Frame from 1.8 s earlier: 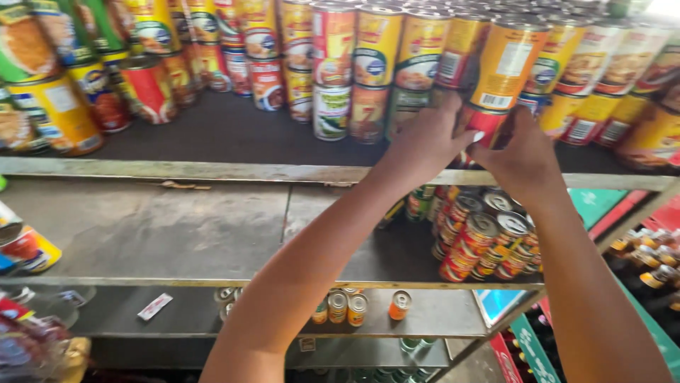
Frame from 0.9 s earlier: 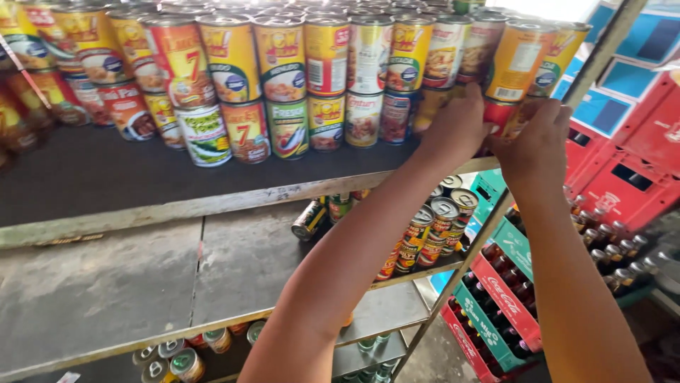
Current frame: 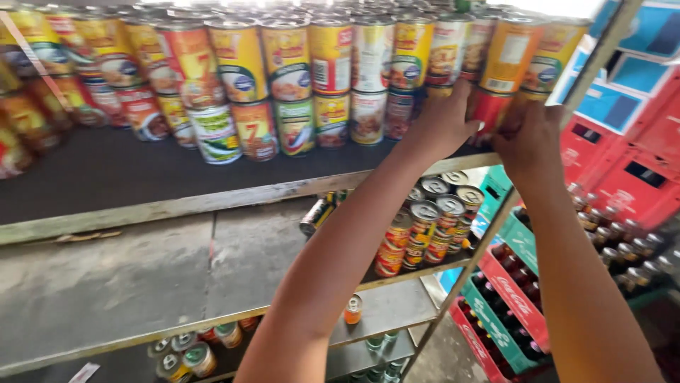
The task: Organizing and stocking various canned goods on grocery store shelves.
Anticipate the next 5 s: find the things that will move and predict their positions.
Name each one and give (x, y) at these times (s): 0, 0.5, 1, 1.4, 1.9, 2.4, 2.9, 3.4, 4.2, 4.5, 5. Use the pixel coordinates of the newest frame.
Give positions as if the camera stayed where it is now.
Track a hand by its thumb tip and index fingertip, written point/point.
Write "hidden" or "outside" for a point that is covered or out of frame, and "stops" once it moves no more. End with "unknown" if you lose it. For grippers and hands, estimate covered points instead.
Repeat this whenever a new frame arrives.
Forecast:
red Lucky 7 can: (8, 151) (8, 151) outside outside (156, 154) (158, 147) (160, 152) (175, 158) stops
yellow Wow Ulam Afritada can: (10, 42) (10, 42) (10, 42) (10, 42) (10, 42) (7, 46) (11, 49) (187, 74) (188, 72) (194, 77) (196, 74)
left hand: (478, 120)/(463, 81) (187, 44)/(167, 18) outside (5, 105)/outside (85, 105)/(88, 104) outside outside (122, 78)/(26, 34) (141, 121)/(123, 86) (101, 113)/(149, 112) (100, 114)/(133, 108)
right hand: (502, 133)/(519, 110) (291, 118)/(287, 95) (140, 152)/(132, 134) (124, 158)/(120, 113) (133, 173)/(130, 94) (131, 163)/(134, 96) (134, 169)/(135, 101) (149, 172)/(177, 82) (145, 156)/(184, 107) (149, 157)/(178, 107) (141, 167)/(170, 91)

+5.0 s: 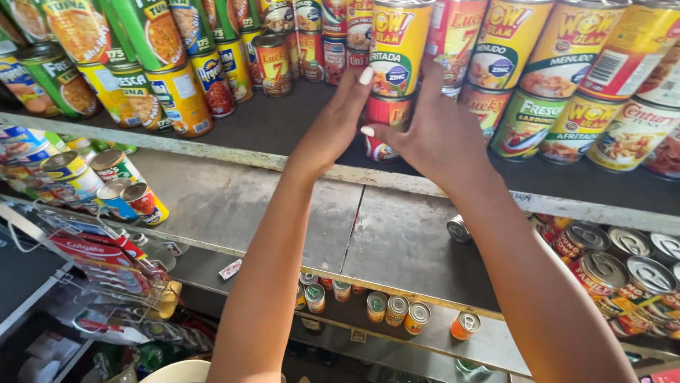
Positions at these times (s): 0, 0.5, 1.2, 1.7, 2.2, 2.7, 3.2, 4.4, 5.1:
red Lucky 7 can: (387, 127) (394, 132) (457, 139) (476, 138) (536, 142) (589, 154) (652, 159) outside outside
yellow Wow Ulam Afritada can: (398, 48) (409, 53) (486, 61) (504, 61) (574, 69) (645, 74) outside outside outside
left hand: (364, 75)/(381, 73) (408, 105)/(385, 72) (476, 117)/(444, 71) (490, 130)/(450, 95) (550, 145)/(512, 115) (614, 147)/(566, 117) outside/(635, 117) outside outside
right hand: (374, 130)/(427, 63) (395, 124)/(428, 79) (446, 146)/(487, 108) (459, 160)/(495, 128) (522, 164)/(559, 131) (585, 161)/(625, 129) (643, 169)/outside outside outside

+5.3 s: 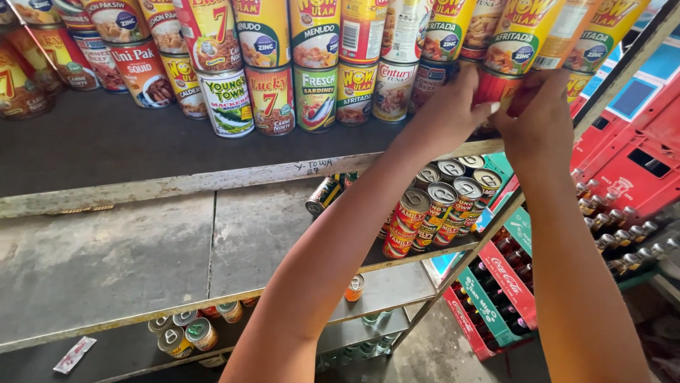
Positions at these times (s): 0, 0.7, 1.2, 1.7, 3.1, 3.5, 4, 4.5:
red Lucky 7 can: (13, 81) (13, 81) (13, 81) (12, 48) (280, 100) (286, 112) (281, 111) (290, 113)
left hand: (495, 102)/(475, 71) (423, 202)/(433, 182) (371, 229)/(382, 204) outside (280, 91)/(215, 9) outside (40, 55)/outside (313, 217)/(306, 186)
right hand: (492, 107)/(533, 87) (495, 134)/(511, 111) (439, 154)/(451, 126) (301, 107)/(289, 79) (287, 132)/(292, 76) (289, 129)/(307, 103) (289, 102)/(304, 87) (497, 199)/(493, 196)

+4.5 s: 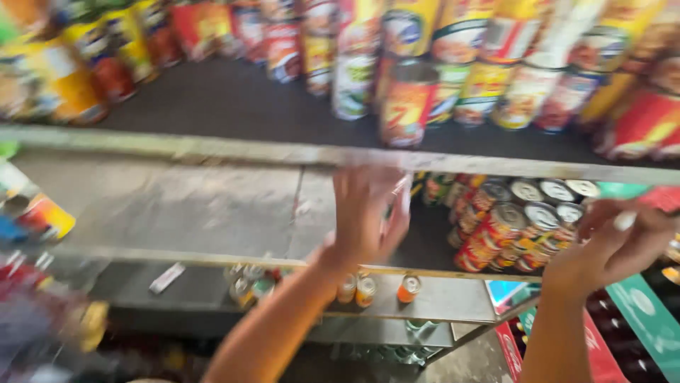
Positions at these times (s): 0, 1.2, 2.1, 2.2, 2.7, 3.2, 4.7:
small black and yellow can: (397, 185) (397, 185) (397, 185) (397, 185) (394, 198) (390, 201) (400, 241)
small green pull-tab can: (431, 179) (431, 179) (431, 179) (431, 179) hidden hidden (412, 213)
left hand: (404, 207)/(406, 174) (511, 231)/(485, 200) (478, 215)/(456, 196) (435, 191)/(418, 181) (398, 200)/(384, 181) (393, 221)/(379, 196) (416, 254)/(400, 223)
right hand: (623, 217)/(615, 213) (515, 224)/(545, 203) (536, 226)/(551, 208) (501, 224)/(514, 207) (392, 175)/(399, 153) (402, 162)/(401, 150) (404, 215)/(414, 186)

